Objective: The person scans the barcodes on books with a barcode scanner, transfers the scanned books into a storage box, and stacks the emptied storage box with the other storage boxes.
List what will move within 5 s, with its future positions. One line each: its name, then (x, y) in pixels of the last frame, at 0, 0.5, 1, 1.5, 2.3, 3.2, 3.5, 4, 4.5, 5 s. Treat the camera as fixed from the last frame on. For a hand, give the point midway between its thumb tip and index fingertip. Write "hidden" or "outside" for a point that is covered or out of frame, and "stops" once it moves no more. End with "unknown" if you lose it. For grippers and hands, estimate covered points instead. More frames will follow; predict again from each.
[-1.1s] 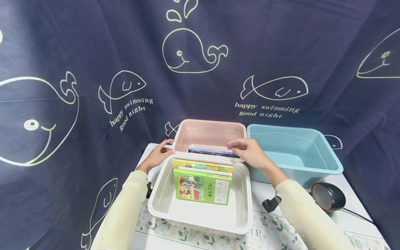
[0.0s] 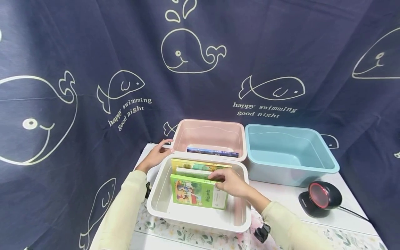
bright green book: (199, 192) (195, 202) (194, 203) (198, 197) (237, 167) (314, 207) (314, 214) (313, 218) (310, 203) (288, 167)
right hand: (215, 183) (210, 186) (207, 190) (209, 183) (260, 157) (349, 202) (348, 215) (338, 221) (347, 205) (320, 164)

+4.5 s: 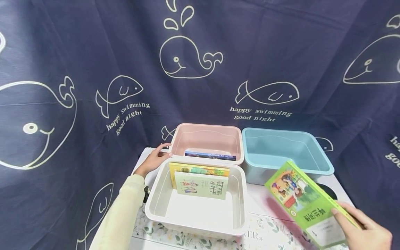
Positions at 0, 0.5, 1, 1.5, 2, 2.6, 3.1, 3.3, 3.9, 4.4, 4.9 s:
bright green book: (306, 204) (283, 169) (257, 150) (232, 134) (221, 126) (216, 134) (211, 145) (209, 147) (209, 150) stops
right hand: (342, 205) (315, 165) (281, 140) (256, 124) (242, 117) (232, 126) (226, 141) (225, 146) (226, 154) stops

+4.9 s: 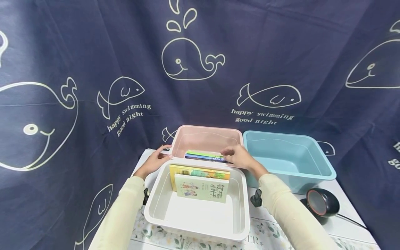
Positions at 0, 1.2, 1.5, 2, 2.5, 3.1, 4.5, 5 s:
pale green book: (201, 188) (201, 188) (201, 189) (200, 190) (200, 193) (213, 178) (310, 221) (311, 220)
right hand: (226, 155) (224, 178) (219, 182) (214, 186) (211, 187) (230, 171) (338, 228) unknown

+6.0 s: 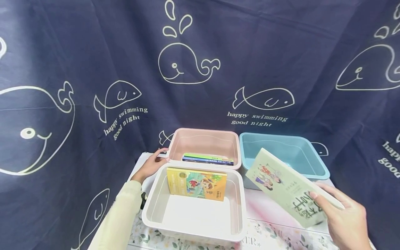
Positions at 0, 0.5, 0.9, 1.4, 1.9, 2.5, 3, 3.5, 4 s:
pale green book: (290, 187) (265, 159) (243, 143) (223, 133) (216, 139) (210, 150) (207, 153) stops
right hand: (316, 188) (285, 154) (260, 137) (239, 128) (229, 133) (225, 147) (224, 156) (225, 154) (229, 159)

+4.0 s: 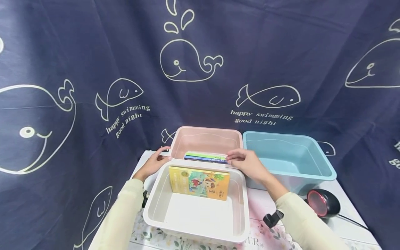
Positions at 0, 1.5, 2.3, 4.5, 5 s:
yellow book: (199, 183) (198, 185) (207, 174) hidden (306, 214)
right hand: (231, 159) (213, 179) (228, 165) unknown

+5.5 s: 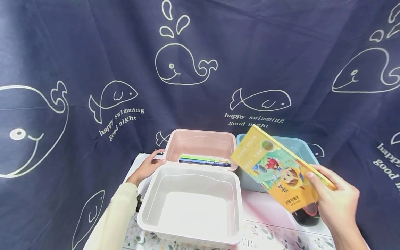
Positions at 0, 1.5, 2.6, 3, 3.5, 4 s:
yellow book: (279, 169) (215, 129) (206, 145) (205, 150) (204, 153) (202, 154)
right hand: (313, 169) (236, 123) (223, 139) (224, 148) (224, 154) (222, 158)

